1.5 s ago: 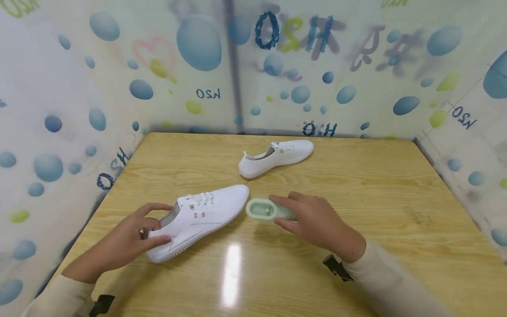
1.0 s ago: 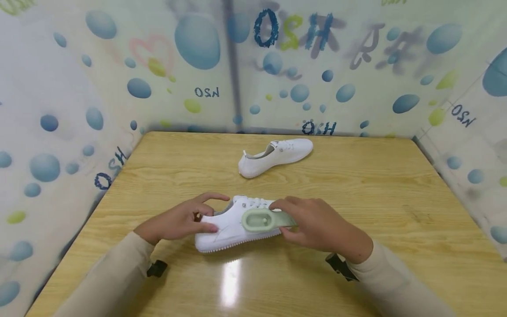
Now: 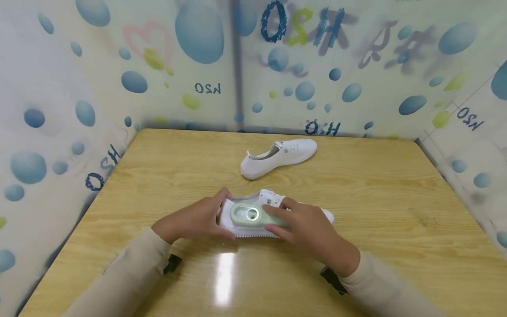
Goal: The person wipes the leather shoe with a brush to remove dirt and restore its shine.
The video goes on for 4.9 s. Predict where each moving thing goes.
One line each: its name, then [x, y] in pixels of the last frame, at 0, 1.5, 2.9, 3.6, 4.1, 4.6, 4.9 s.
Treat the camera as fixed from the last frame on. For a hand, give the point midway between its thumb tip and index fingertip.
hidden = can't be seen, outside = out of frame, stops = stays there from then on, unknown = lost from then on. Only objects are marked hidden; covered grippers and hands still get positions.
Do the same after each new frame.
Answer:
light green shoe brush: [256, 216] [262, 224] [274, 224] [272, 226] [272, 225] [272, 226] [263, 226]
left hand: [230, 222] [233, 230] stops
right hand: [261, 219] [269, 226] [279, 228] [277, 229] [277, 230] [278, 232] [271, 231]

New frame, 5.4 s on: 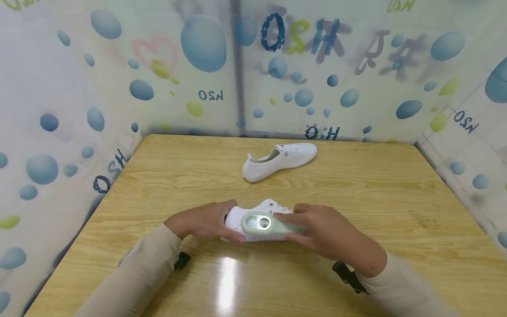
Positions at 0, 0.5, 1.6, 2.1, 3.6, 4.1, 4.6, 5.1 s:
light green shoe brush: [267, 225] [280, 224] [269, 230] [292, 225] [287, 223] [270, 225] [279, 223] [273, 223]
right hand: [274, 228] [286, 228] [272, 230] [294, 227] [288, 224] [273, 228] [280, 225] [274, 226]

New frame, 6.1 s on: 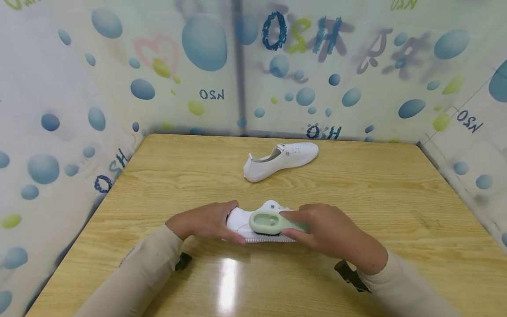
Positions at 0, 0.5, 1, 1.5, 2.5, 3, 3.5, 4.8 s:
white leather shoe: [274, 222] [275, 222] [275, 222] [275, 222] [275, 225] [273, 226] [272, 223] [269, 212]
light green shoe brush: [275, 224] [280, 224] [269, 223] [282, 221] [284, 218] [291, 220] [296, 216] [310, 197]
left hand: [236, 231] [236, 231] [237, 231] [236, 230] [236, 231] [236, 232] [232, 228] [229, 221]
right hand: [276, 226] [282, 225] [272, 225] [283, 223] [288, 220] [293, 221] [299, 217] [312, 202]

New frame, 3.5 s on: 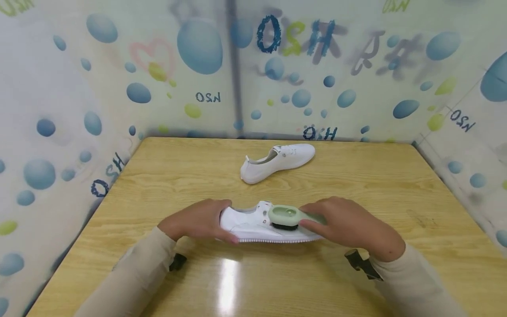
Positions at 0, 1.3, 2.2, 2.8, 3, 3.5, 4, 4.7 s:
white leather shoe: [269, 225] [266, 214] stops
light green shoe brush: [292, 217] [306, 198] [303, 217] [307, 216] [298, 217] [310, 215] [307, 210] [308, 220]
right hand: [295, 217] [308, 203] [304, 218] [306, 219] [300, 219] [309, 219] [308, 214] [307, 221]

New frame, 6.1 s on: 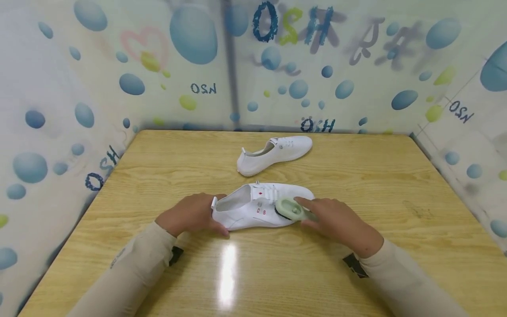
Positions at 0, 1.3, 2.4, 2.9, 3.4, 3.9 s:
white leather shoe: [263, 207] [270, 200] [257, 216] stops
light green shoe brush: [294, 210] [308, 176] [272, 200] [282, 197] [260, 200] [258, 200]
left hand: [225, 221] [233, 202] [227, 198] stops
right hand: [296, 213] [312, 178] [278, 200] [286, 200] [267, 202] [265, 201]

